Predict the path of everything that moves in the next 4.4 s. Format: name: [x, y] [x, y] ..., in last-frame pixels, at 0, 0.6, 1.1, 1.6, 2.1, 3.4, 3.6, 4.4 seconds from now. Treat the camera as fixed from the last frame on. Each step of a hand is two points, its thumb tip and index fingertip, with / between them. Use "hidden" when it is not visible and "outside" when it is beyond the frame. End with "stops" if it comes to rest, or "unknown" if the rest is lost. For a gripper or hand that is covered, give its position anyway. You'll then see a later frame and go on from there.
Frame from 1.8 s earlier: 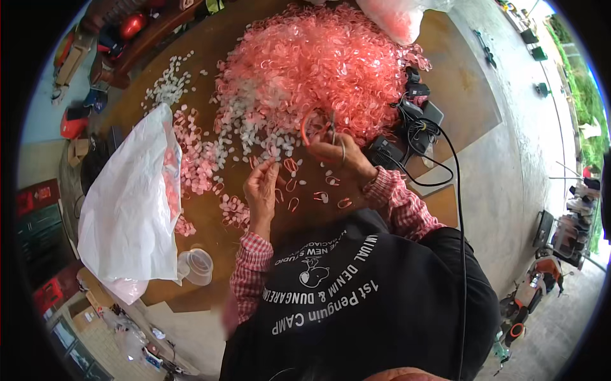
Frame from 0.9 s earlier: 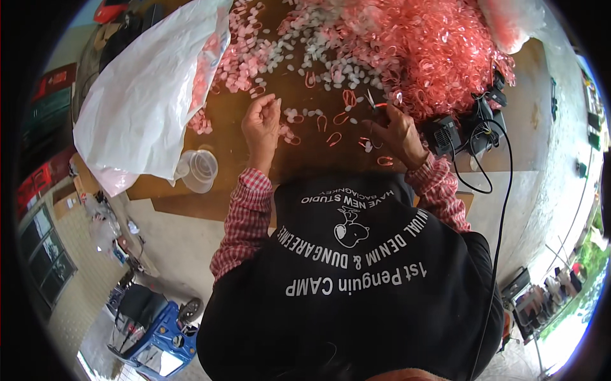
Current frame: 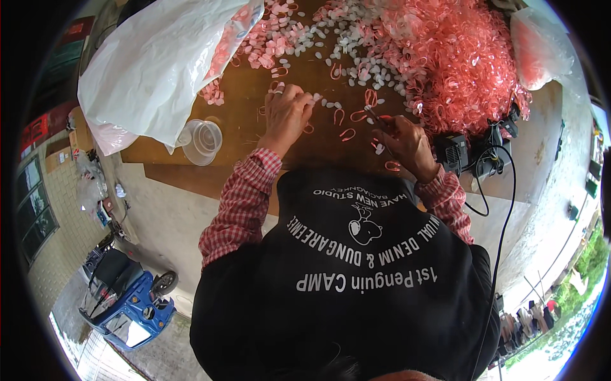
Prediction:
orange-handled scissors: [379, 119] [382, 91] [390, 109] [392, 108] [404, 109] [401, 116] [408, 102] [417, 97]
pink plastic loop with oval pads: hidden [358, 98] [368, 99] [370, 93] [369, 93] [377, 98] [382, 106] [374, 100]
left hand: [308, 106]/[309, 98] [354, 104]/[353, 98] [362, 106]/[367, 91] [366, 98]/[372, 83] [364, 97]/[367, 87] [373, 104]/[375, 93] [379, 116]/[378, 102] [372, 112]/[374, 112]
right hand: [376, 136]/[385, 122] [364, 119]/[362, 101] [396, 119]/[375, 108] [378, 136]/[395, 106] [387, 134]/[407, 105] [386, 126]/[398, 129] [388, 112]/[390, 105] [398, 108]/[405, 108]

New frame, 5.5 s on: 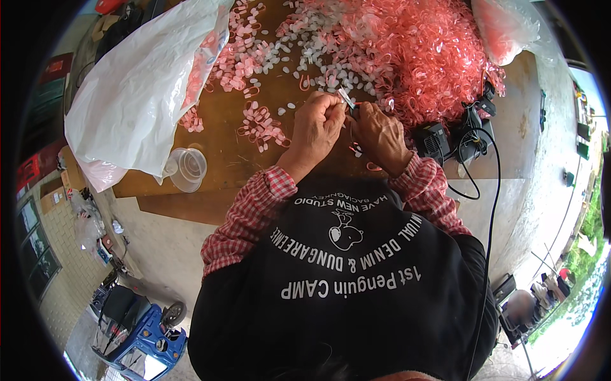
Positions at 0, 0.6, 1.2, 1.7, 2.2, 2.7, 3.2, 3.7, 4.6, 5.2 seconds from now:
orange-handled scissors: [354, 110] [370, 101] [375, 106] [397, 95] [345, 98] [347, 104] [349, 111] [353, 115] [381, 86] [356, 99]
pink plastic loop with oval pads: [343, 96] [353, 108] [355, 119] hidden hidden hidden hidden hidden hidden hidden
pink plastic loop with oval pads: hidden hidden hidden hidden [312, 94] [329, 97] [332, 99] [336, 102] [339, 105] [341, 105]
left hand: [341, 106]/[339, 104] [344, 114]/[350, 117] [350, 122]/[352, 122] [255, 108]/[248, 100] [302, 101]/[309, 98] [322, 104]/[332, 103] [325, 105]/[335, 105] [329, 106]/[337, 109] [334, 112]/[335, 111] [340, 117]/[340, 116]
right hand: [347, 123]/[363, 115] [354, 112]/[351, 105] [375, 116]/[380, 111] [383, 107]/[398, 108] [345, 115]/[354, 101] [342, 123]/[356, 111] [347, 123]/[356, 110] [346, 128]/[366, 124] [363, 96]/[365, 102] [346, 112]/[353, 107]

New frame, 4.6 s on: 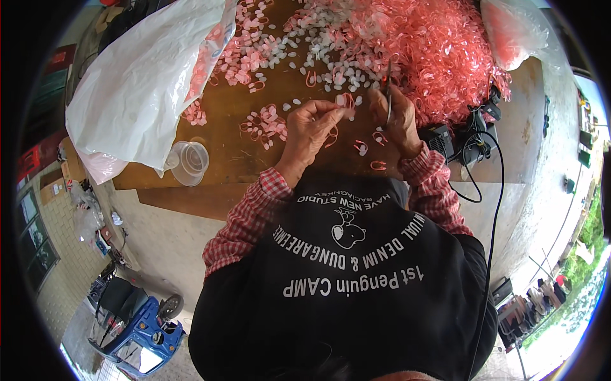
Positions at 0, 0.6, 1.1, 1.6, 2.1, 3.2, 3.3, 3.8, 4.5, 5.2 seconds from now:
orange-handled scissors: [388, 86] [362, 98] [366, 108] [359, 110] [358, 115] [361, 96] [364, 94] [369, 97] [360, 109] [361, 110]
left hand: [339, 110]/[340, 109] [346, 116]/[345, 114] [344, 110]/[337, 109] [347, 110]/[339, 108] [343, 107]/[337, 105] [328, 103]/[332, 106] [334, 114]/[336, 114] [346, 120]/[346, 115] [336, 105]/[339, 103] [339, 109]/[344, 108]
right hand: [369, 95]/[370, 101] [352, 110]/[358, 106] [358, 127]/[371, 110] [354, 130]/[367, 117] [354, 123]/[371, 123] [357, 108]/[354, 106] [347, 121]/[343, 109] [350, 107]/[351, 103] [351, 138]/[366, 108] [358, 132]/[366, 113]

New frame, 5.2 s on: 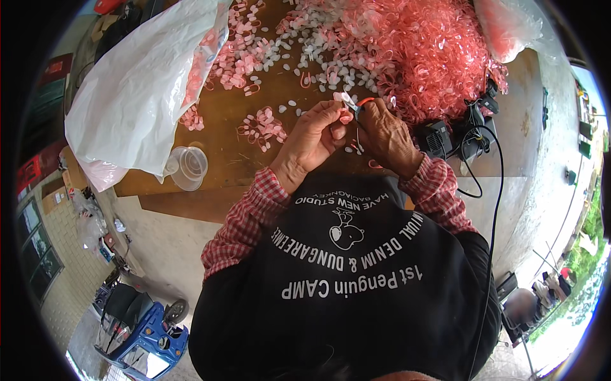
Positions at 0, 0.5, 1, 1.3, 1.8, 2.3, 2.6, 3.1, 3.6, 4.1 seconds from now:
orange-handled scissors: [357, 109] [366, 111] [357, 102] [380, 93] [357, 108] [355, 108] [356, 107] [357, 111] [359, 112] [361, 117]
pink plastic loop with oval pads: [340, 98] [339, 97] [350, 113] [343, 104] [340, 96] [339, 95] [339, 97] [340, 101] [341, 102] [341, 107]
left hand: [334, 108]/[340, 108] [333, 106]/[341, 106] [348, 123]/[347, 119] [345, 119]/[341, 119] [341, 107]/[336, 103] [337, 106]/[332, 105] [338, 107]/[334, 105] [332, 109]/[331, 104] stops
right hand: [354, 131]/[362, 112] [360, 125]/[372, 121] [354, 118]/[358, 103] [362, 104]/[371, 102] [356, 128]/[367, 108] [353, 123]/[365, 110] [355, 120]/[367, 106] [359, 124]/[369, 112] [360, 124]/[371, 113] [358, 130]/[372, 123]

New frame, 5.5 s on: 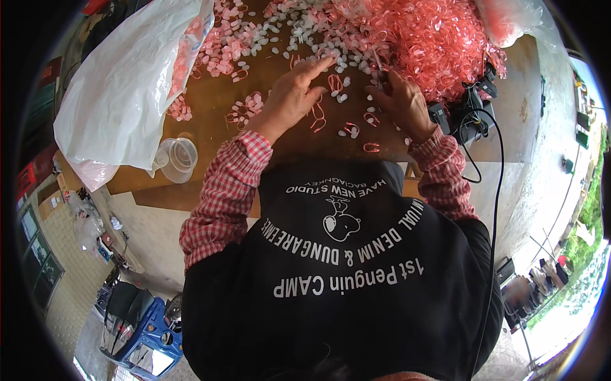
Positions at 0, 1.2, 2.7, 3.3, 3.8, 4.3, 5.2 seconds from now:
orange-handled scissors: [382, 76] [344, 87] [336, 85] [327, 97] [340, 90] [344, 88] [349, 98]
pink plastic loop with oval pads: hidden [283, 84] [305, 89] [297, 81] [318, 80] [325, 78] [330, 82]
left hand: [326, 84]/[331, 73] [278, 84]/[277, 80] [296, 88]/[295, 87] [283, 81]/[288, 74] [306, 82]/[310, 72] [314, 82]/[320, 74] [320, 84]/[325, 78]
right hand: [372, 92]/[385, 88] [340, 100]/[343, 89] [319, 101]/[321, 96] [326, 113]/[331, 98] [332, 119]/[346, 84] [338, 108]/[350, 90] [340, 111]/[360, 109]

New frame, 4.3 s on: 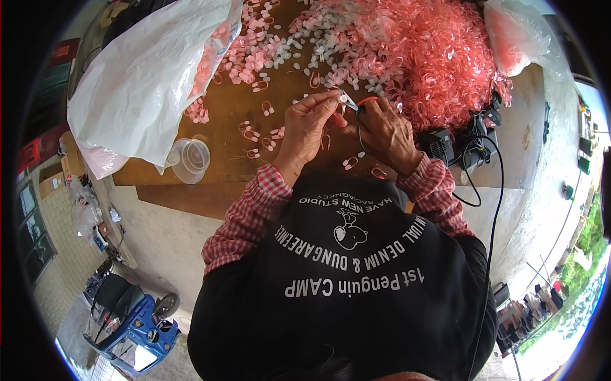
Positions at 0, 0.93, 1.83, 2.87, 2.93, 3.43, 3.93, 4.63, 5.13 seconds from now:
orange-handled scissors: [358, 110] [362, 120] [373, 100] [365, 108] [366, 108] [360, 106] [363, 109] [359, 103] [392, 91]
left hand: [331, 102]/[337, 94] [336, 104]/[341, 98] [345, 113]/[345, 104] [348, 107]/[347, 105] [348, 106]/[347, 104] [346, 105]/[343, 104] [345, 106]/[340, 105] [345, 111]/[347, 115] [338, 112]/[337, 98]
right hand: [351, 129]/[364, 112] [353, 131]/[371, 131] [355, 112]/[355, 110] [354, 133]/[371, 107] [354, 134]/[371, 108] [352, 125]/[366, 112] [354, 126]/[369, 123] [354, 117]/[363, 110] [383, 104]/[388, 96]

